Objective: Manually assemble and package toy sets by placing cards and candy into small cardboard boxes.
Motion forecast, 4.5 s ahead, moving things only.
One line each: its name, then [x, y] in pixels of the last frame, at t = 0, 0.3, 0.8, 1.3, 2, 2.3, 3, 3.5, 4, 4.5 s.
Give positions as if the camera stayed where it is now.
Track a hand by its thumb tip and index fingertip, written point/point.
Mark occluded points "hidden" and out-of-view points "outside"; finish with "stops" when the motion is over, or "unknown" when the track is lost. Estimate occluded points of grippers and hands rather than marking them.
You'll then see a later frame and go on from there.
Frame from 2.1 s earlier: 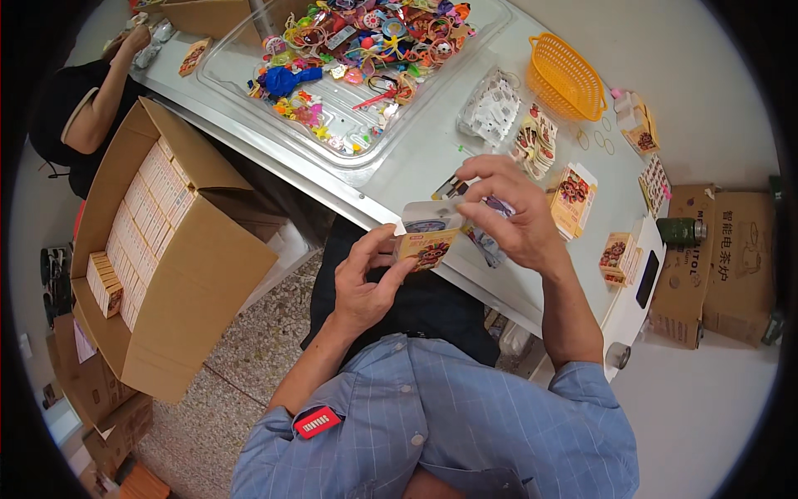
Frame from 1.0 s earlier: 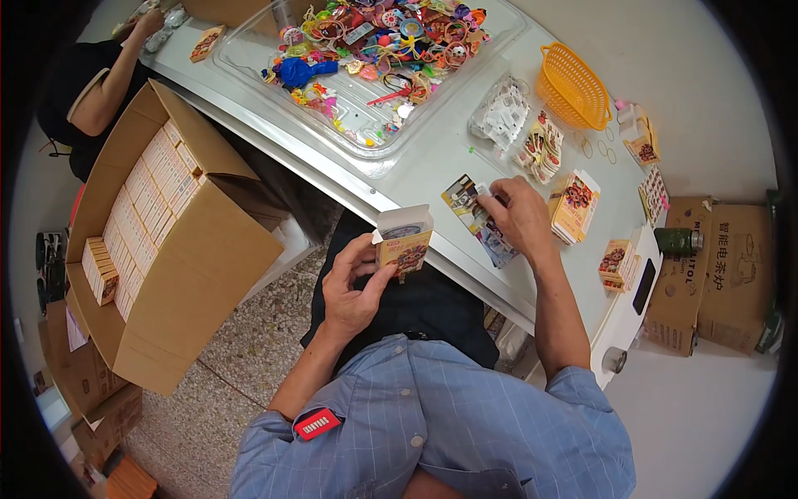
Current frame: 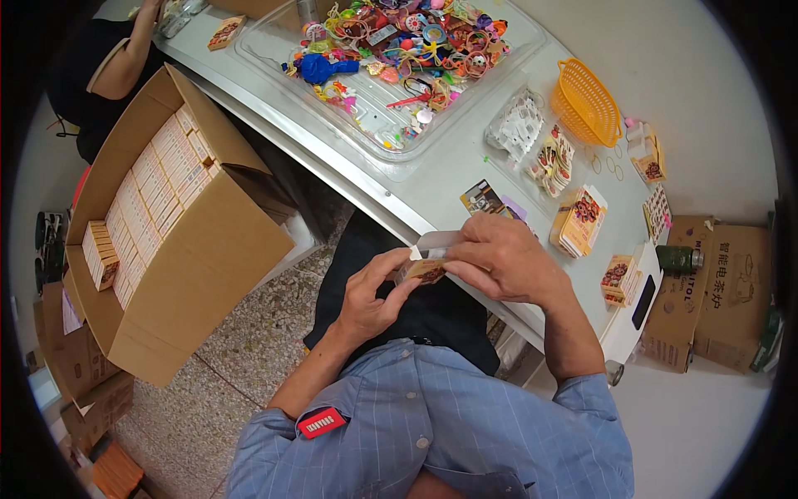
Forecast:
small yellow printed toy box: [428, 263] [430, 255] [395, 243] [393, 242] [419, 279] [413, 272] [358, 232] [379, 240] [400, 287] [386, 316]
thin red plastic toy: [409, 101] [409, 101] [415, 104] [422, 149] [428, 270] [418, 263] [365, 224] [385, 232] [409, 275] hidden
small orange plastic toy: [389, 75] [389, 75] [389, 75] [389, 75] [389, 75] [389, 75] [386, 130] [384, 206] hidden hidden
left hand: [414, 282]/[407, 250] [413, 276]/[403, 244] [382, 272]/[361, 241] [377, 271]/[355, 237] [400, 305]/[380, 270] [393, 296]/[373, 265] [349, 263]/[320, 236] [365, 270]/[336, 239] [381, 305]/[361, 271] [374, 321]/[374, 308]
right hand: [460, 258]/[452, 249] [467, 124]/[463, 110] [438, 99]/[437, 97] [454, 139]/[444, 122] [458, 264]/[445, 246] [462, 118]/[455, 107] [391, 77]/[406, 74] [410, 203]/[395, 192] [436, 263]/[419, 262] [397, 301]/[388, 294]

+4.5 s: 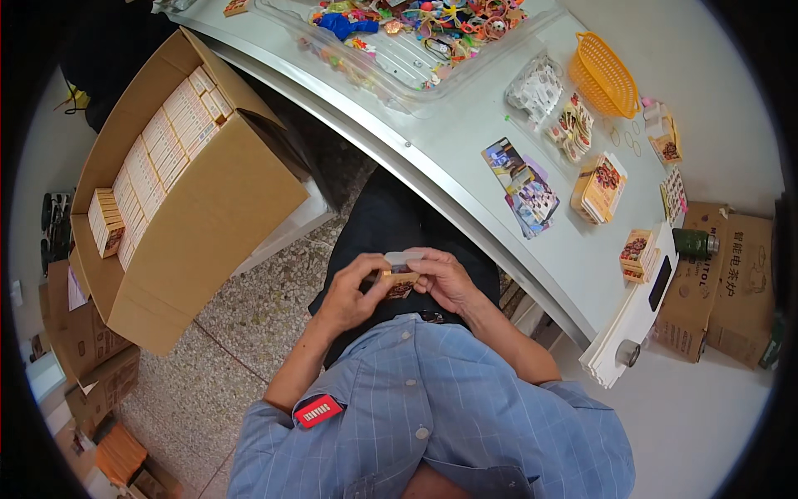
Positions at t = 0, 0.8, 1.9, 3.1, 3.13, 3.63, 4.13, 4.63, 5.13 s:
small yellow printed toy box: [400, 277] [395, 279] [397, 280] [441, 262] [478, 258] [636, 248] [641, 244] [653, 271] [625, 289]
stack of closed yellow toy boxes: [640, 256] [640, 256] [640, 256] [640, 256] [640, 256] [640, 256] [633, 244] [641, 269] [614, 284]
left hand: [388, 281]/[389, 267] [386, 275]/[390, 261] [393, 263]/[394, 259] [401, 271]/[398, 230] [413, 272]/[410, 225] [411, 268]/[411, 247] [423, 269]/[426, 250] [595, 306]/[601, 249] [585, 293]/[604, 248]
right hand: [412, 262]/[403, 255] [408, 278]/[405, 265] [416, 261]/[408, 261] [462, 298]/[475, 262] [495, 294]/[511, 268] [635, 238]/[644, 247] [632, 231]/[659, 247] [620, 269]/[660, 280] [588, 303]/[625, 286]

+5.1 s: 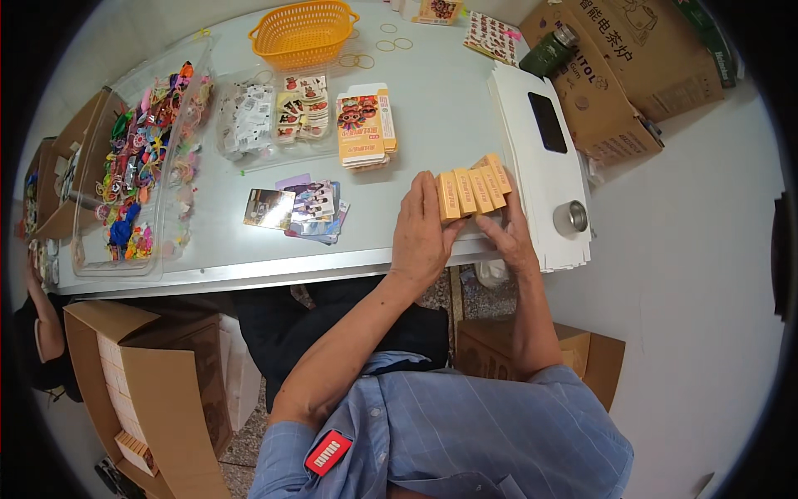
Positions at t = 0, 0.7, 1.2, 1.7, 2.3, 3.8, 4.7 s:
small yellow printed toy box: [496, 177] [493, 180] [136, 260] [130, 468] [150, 469] hidden hidden
stack of closed yellow toy boxes: [469, 191] [461, 191] [122, 388] [143, 469] [163, 469] stops
left hand: [458, 221]/[426, 172] [453, 217]/[437, 177] [209, 366]/[124, 354] [144, 474]/[151, 465] [168, 465]/[173, 462] [167, 467]/[163, 474] [306, 260]/[303, 249]
right hand: [471, 226]/[502, 169] [483, 210]/[487, 189] [202, 275]/[159, 227] [140, 474]/[131, 459] [154, 461]/[145, 460] [120, 424]/[117, 422] [411, 114]/[433, 113]

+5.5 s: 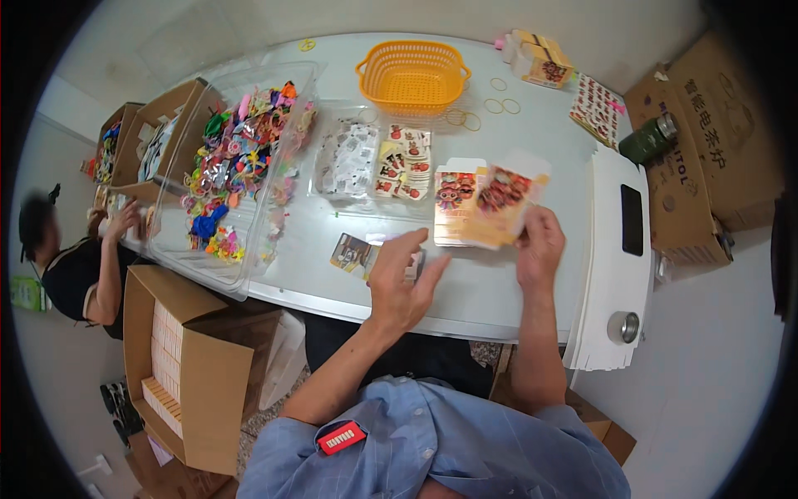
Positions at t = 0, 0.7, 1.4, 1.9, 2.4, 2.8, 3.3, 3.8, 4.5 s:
small yellow printed toy box: [505, 201] [386, 334] [349, 374] [350, 383] [347, 385] [348, 386] [322, 365] [333, 357] [348, 362]
shiny dark and yellow picture card: [353, 254] [353, 254] [353, 254] [353, 254] [353, 254] [353, 254] [353, 254] [353, 241] [343, 336]
left hand: [446, 267]/[422, 230] [408, 340]/[384, 295] [345, 371]/[339, 356] [342, 373]/[339, 358] [337, 378]/[337, 369] [339, 378]/[342, 371] [307, 364]/[297, 332] [328, 363]/[304, 326] [342, 365]/[329, 348]
right hand: [527, 211]/[519, 220] [403, 347]/[397, 341] [360, 367]/[356, 354] [365, 368]/[355, 358] [357, 372]/[350, 365] [359, 378]/[351, 369] [353, 383]/[332, 380] [356, 252]/[359, 209] [357, 323]/[359, 314]

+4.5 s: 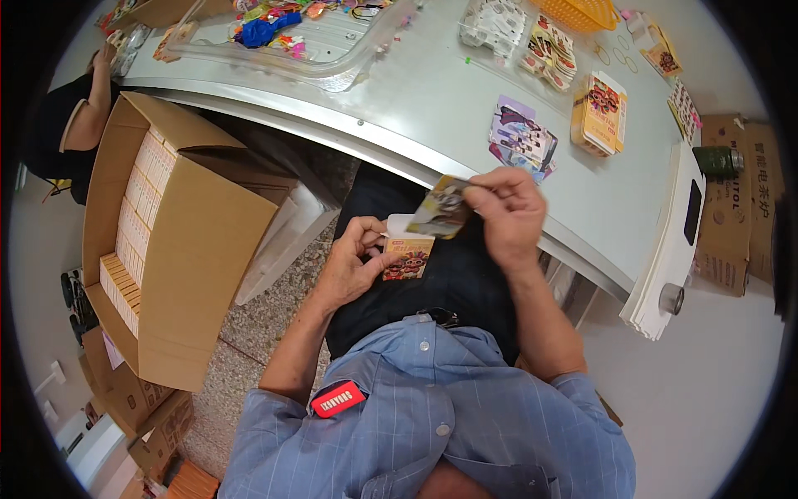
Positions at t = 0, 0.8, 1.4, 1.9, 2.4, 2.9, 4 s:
small yellow printed toy box: [407, 252] [406, 257] [407, 254] [406, 253] [405, 248] [429, 209] [481, 93]
shiny dark and yellow picture card: [441, 207] [409, 240] [409, 240] [408, 238] [405, 234] hidden [482, 75]
small yellowish printed packet: hidden hidden hidden [556, 36] [572, 32] [442, 194] hidden
left hand: [396, 256]/[383, 230] [393, 262]/[383, 236] [392, 263]/[384, 237] [391, 261]/[383, 236] [389, 257]/[378, 232] [411, 219]/[403, 183] [462, 117]/[446, 64]
right hand: [471, 193]/[480, 181] [473, 200]/[476, 187] [546, 49]/[558, 51] [558, 41]/[563, 42] [578, 30]/[577, 31] [467, 195]/[462, 186] [514, 28]/[524, 32]

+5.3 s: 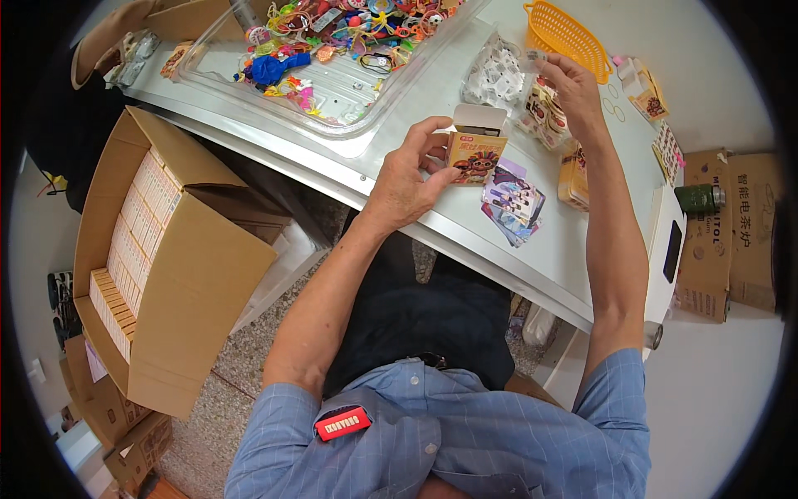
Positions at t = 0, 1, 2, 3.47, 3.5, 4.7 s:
small yellow printed toy box: [475, 151] [464, 138] [478, 153] [465, 152] [466, 151] [476, 153]
shiny dark and yellow picture card: [478, 131] [463, 116] [483, 137] [466, 137] [466, 137] [477, 137]
left hand: [457, 173]/[446, 121] [449, 163]/[430, 111] [457, 177]/[451, 129] [449, 181]/[435, 135] [449, 180]/[435, 134] [458, 180]/[447, 134]
right hand: [539, 63]/[532, 62] [524, 181]/[531, 155] [378, 29]/[365, 17] [556, 168]/[556, 166] [557, 172]/[556, 170] outside

